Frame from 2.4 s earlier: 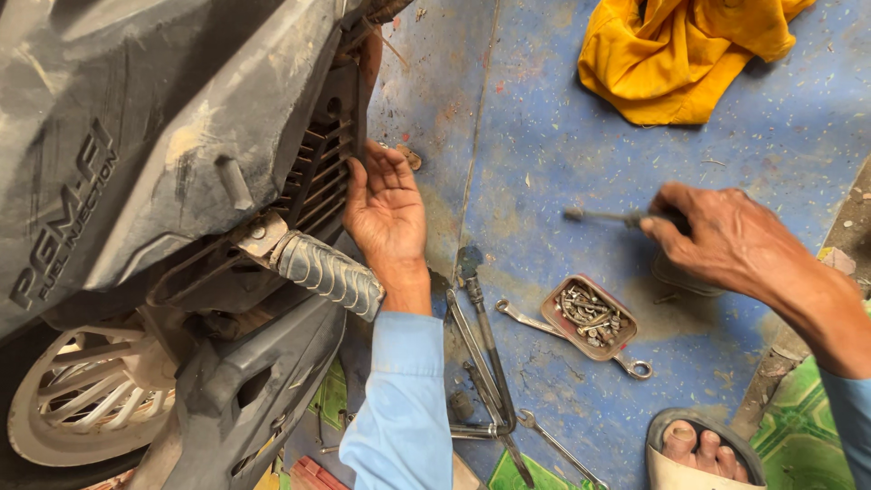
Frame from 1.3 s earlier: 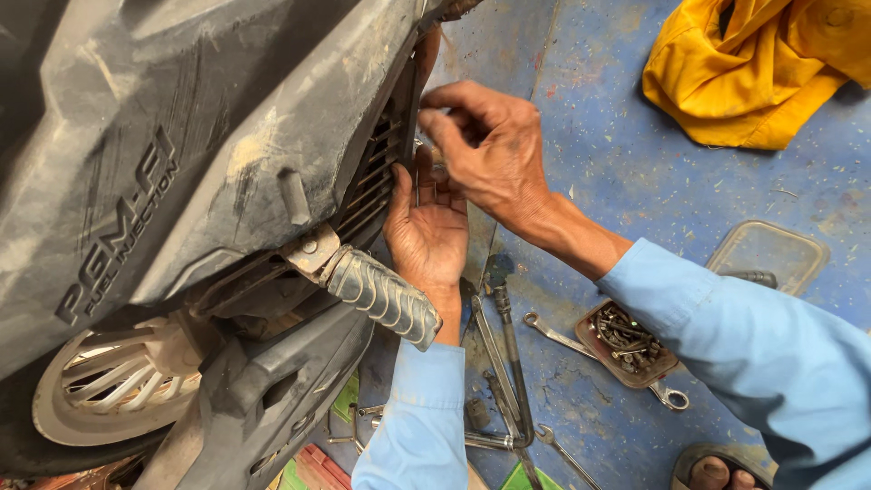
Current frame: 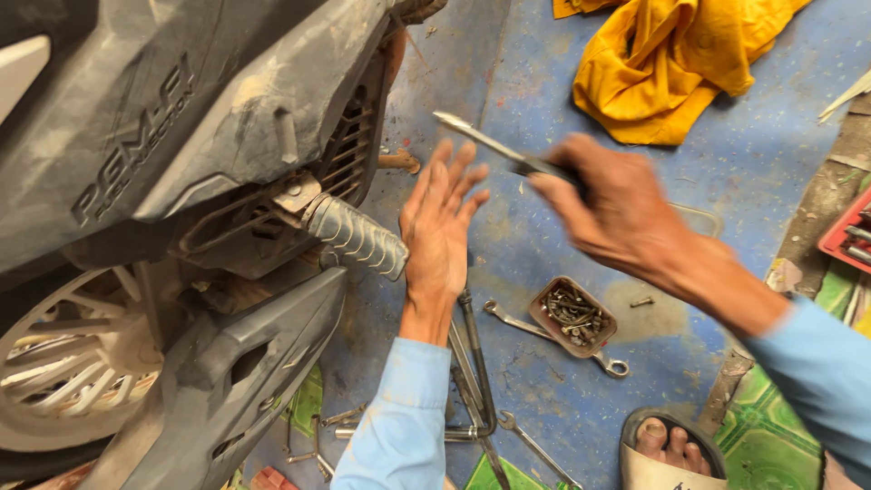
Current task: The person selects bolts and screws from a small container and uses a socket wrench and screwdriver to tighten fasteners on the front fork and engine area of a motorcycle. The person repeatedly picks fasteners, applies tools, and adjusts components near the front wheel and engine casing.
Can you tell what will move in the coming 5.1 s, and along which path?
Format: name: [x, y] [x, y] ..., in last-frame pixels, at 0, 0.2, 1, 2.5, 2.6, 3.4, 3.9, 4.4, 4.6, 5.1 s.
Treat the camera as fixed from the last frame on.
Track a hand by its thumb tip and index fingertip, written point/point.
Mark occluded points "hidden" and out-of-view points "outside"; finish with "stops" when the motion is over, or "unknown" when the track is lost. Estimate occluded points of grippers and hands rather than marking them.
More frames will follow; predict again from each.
black-handled socket screwdriver: [521, 161] [450, 148] [413, 134] [484, 276] [484, 272] [513, 290] stops
left hand: [435, 173]/[447, 146] [408, 140]/[412, 112] [392, 134]/[396, 114] [477, 251]/[482, 249] [479, 255]/[483, 251] [491, 249]/[483, 247] [383, 204]/[386, 188] [365, 211]/[372, 199] [368, 217]/[367, 204] [364, 218]/[360, 205]
right hand: [543, 181]/[551, 178] [458, 162]/[475, 155] [424, 138]/[433, 155] [377, 155]/[358, 92] [383, 136]/[372, 96] [395, 90]/[374, 98] [394, 87]/[373, 102] [387, 135]/[393, 126] [376, 162]/[374, 151] [377, 144]/[372, 132]

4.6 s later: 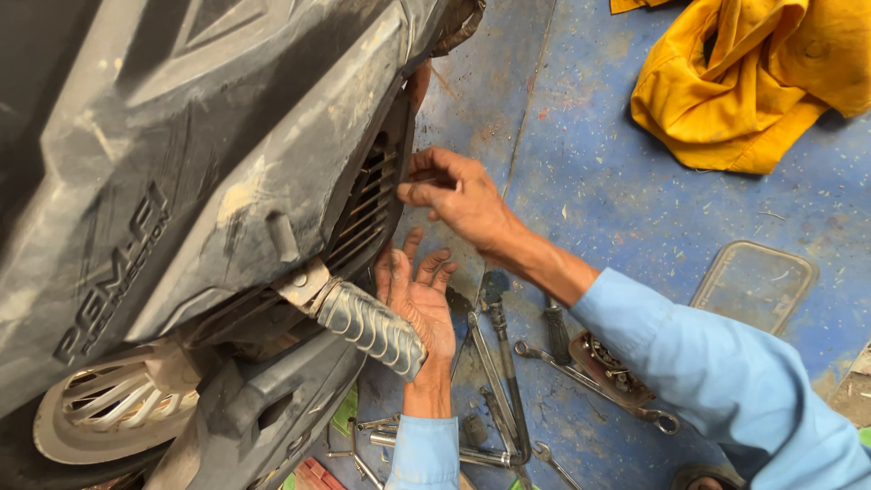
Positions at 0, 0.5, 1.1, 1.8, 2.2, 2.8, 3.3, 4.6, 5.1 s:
black-handled socket screwdriver: [554, 320] [554, 320] [554, 320] [554, 320] [554, 320] [554, 320] [554, 320] [554, 299] [554, 291]
black slotted radiator cover: [361, 215] [360, 213] [357, 217] [356, 216] [357, 216] [363, 210] [366, 204] [356, 199] [358, 194]
left hand: [395, 256]/[396, 234] [391, 257]/[388, 236] [383, 243]/[394, 232] [382, 243]/[394, 239] [386, 243]/[393, 236] [405, 280]/[395, 251] [302, 337]/[210, 317] [288, 295]/[174, 282] [291, 297]/[183, 277]
right hand: [403, 194]/[402, 177] [404, 176]/[400, 157] [394, 180]/[399, 159] [396, 178]/[400, 159] [396, 176]/[410, 148] [397, 174]/[407, 155] [398, 200]/[395, 184] [541, 293]/[569, 271] [542, 300]/[566, 287]

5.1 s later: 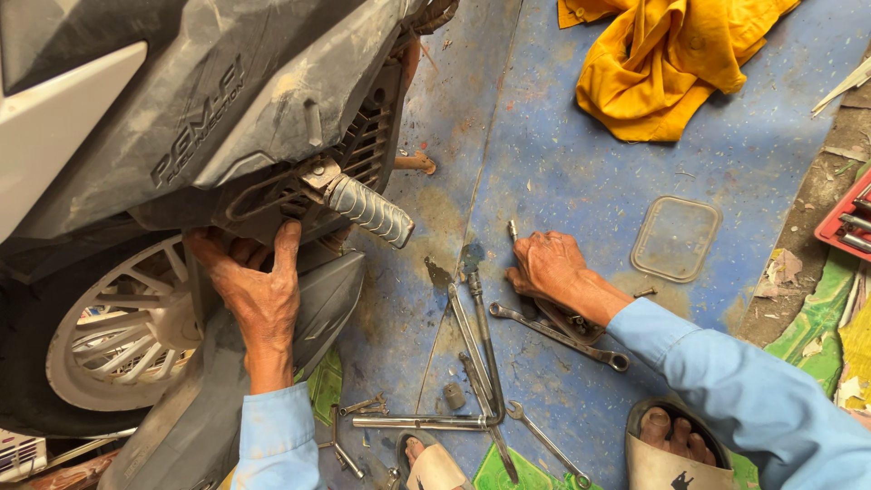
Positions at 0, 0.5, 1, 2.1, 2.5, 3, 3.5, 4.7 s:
black-handled socket screwdriver: [523, 259] [504, 218] [511, 199] [394, 264] [372, 245] [369, 246] [375, 240] hidden
black slotted radiator cover: [358, 147] [358, 150] [355, 157] [314, 180] [311, 184] [308, 193] [309, 181] [240, 159]
left hand: [297, 229]/[207, 206] [296, 230]/[199, 210] [293, 235]/[196, 212] [304, 227]/[216, 204] [309, 225]/[206, 206] [313, 231]/[219, 213] [323, 211]/[252, 198] [305, 208]/[210, 185]
right hand: [513, 272]/[533, 261] [493, 220]/[511, 223] [505, 202]/[516, 200] [394, 269]/[396, 258] [368, 246]/[374, 250] [370, 240]/[377, 240] [382, 232]/[387, 231] [423, 207]/[423, 213]

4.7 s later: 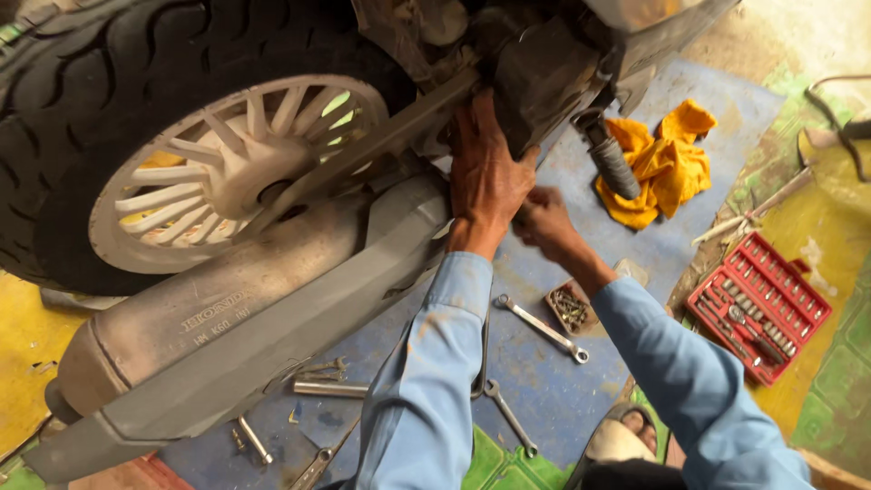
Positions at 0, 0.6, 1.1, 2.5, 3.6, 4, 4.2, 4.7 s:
black-handled socket screwdriver: hidden [504, 200] [484, 198] [486, 199] [494, 201] [486, 202] [494, 203] [499, 203]
black slotted radiator cover: [544, 88] [536, 99] [523, 114] [519, 119] stops
left hand: [538, 148]/[487, 84] [528, 156]/[465, 79] [518, 156]/[450, 82] stops
right hand: [516, 198]/[512, 203] [504, 198]/[495, 199] [489, 189]/[472, 193] [484, 200]/[470, 190] [495, 192]/[479, 197] [485, 204]/[486, 184] [497, 196]/[474, 187] [513, 189]/[483, 187]

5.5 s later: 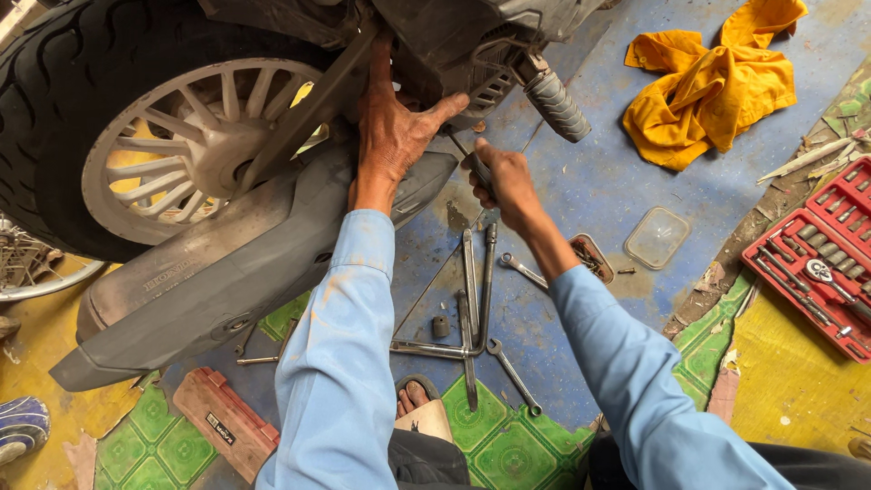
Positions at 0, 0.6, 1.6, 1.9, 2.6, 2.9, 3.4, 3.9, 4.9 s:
black-handled socket screwdriver: [472, 161] [468, 160] [471, 160] [471, 157] [473, 157] [473, 158] [476, 158] [483, 159] [522, 177]
right hand: [473, 145]/[467, 170] [468, 145]/[465, 176] [456, 157]/[475, 166] [467, 153]/[473, 173] [462, 154]/[476, 175] [462, 159]/[478, 171] [462, 159]/[483, 165] [480, 156]/[477, 166] [524, 170]/[513, 175]

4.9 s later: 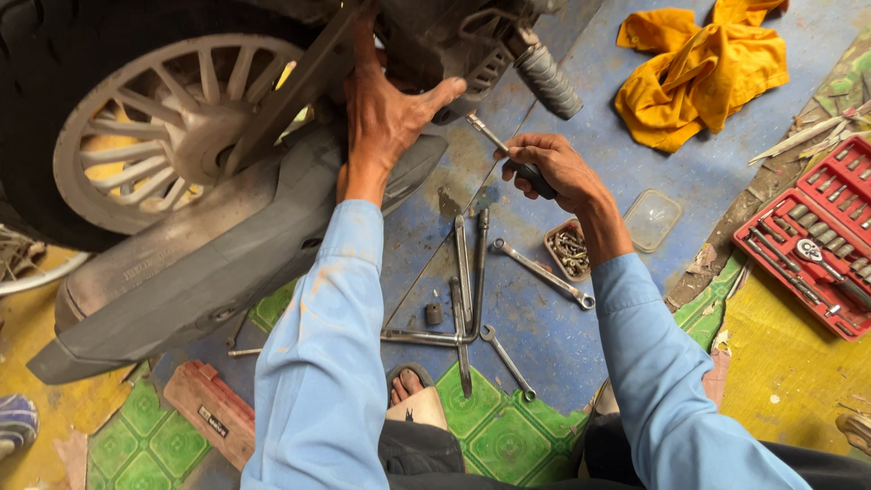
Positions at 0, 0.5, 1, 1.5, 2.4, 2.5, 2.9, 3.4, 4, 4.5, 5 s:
black-handled socket screwdriver: [513, 159] [578, 65] [593, 39] [603, 22] outside outside [576, 5] outside outside [602, 1] [585, 23]
black slotted radiator cover: [456, 42] [456, 46] [463, 50] [468, 30] [465, 3] [464, 3] outside [466, 2] [469, 4] [459, 6] [448, 7]
left hand: [461, 88]/[379, 6] [455, 81]/[379, 11] [462, 75]/[392, 21] [476, 67]/[402, 0] [479, 70]/outside [474, 73]/outside [471, 71]/outside [477, 70]/outside [479, 70]/outside [472, 67]/outside [490, 127]/[487, 111]
right hand: [515, 151]/[504, 157] [584, 68]/[582, 58] [597, 43]/[596, 42] [613, 23]/[615, 32] [595, 6]/[587, 23] [592, 5]/[594, 30] [574, 19]/[583, 52] [591, 25]/[619, 37] [588, 19]/[615, 32] [593, 17]/[623, 28] [600, 7]/[574, 37]

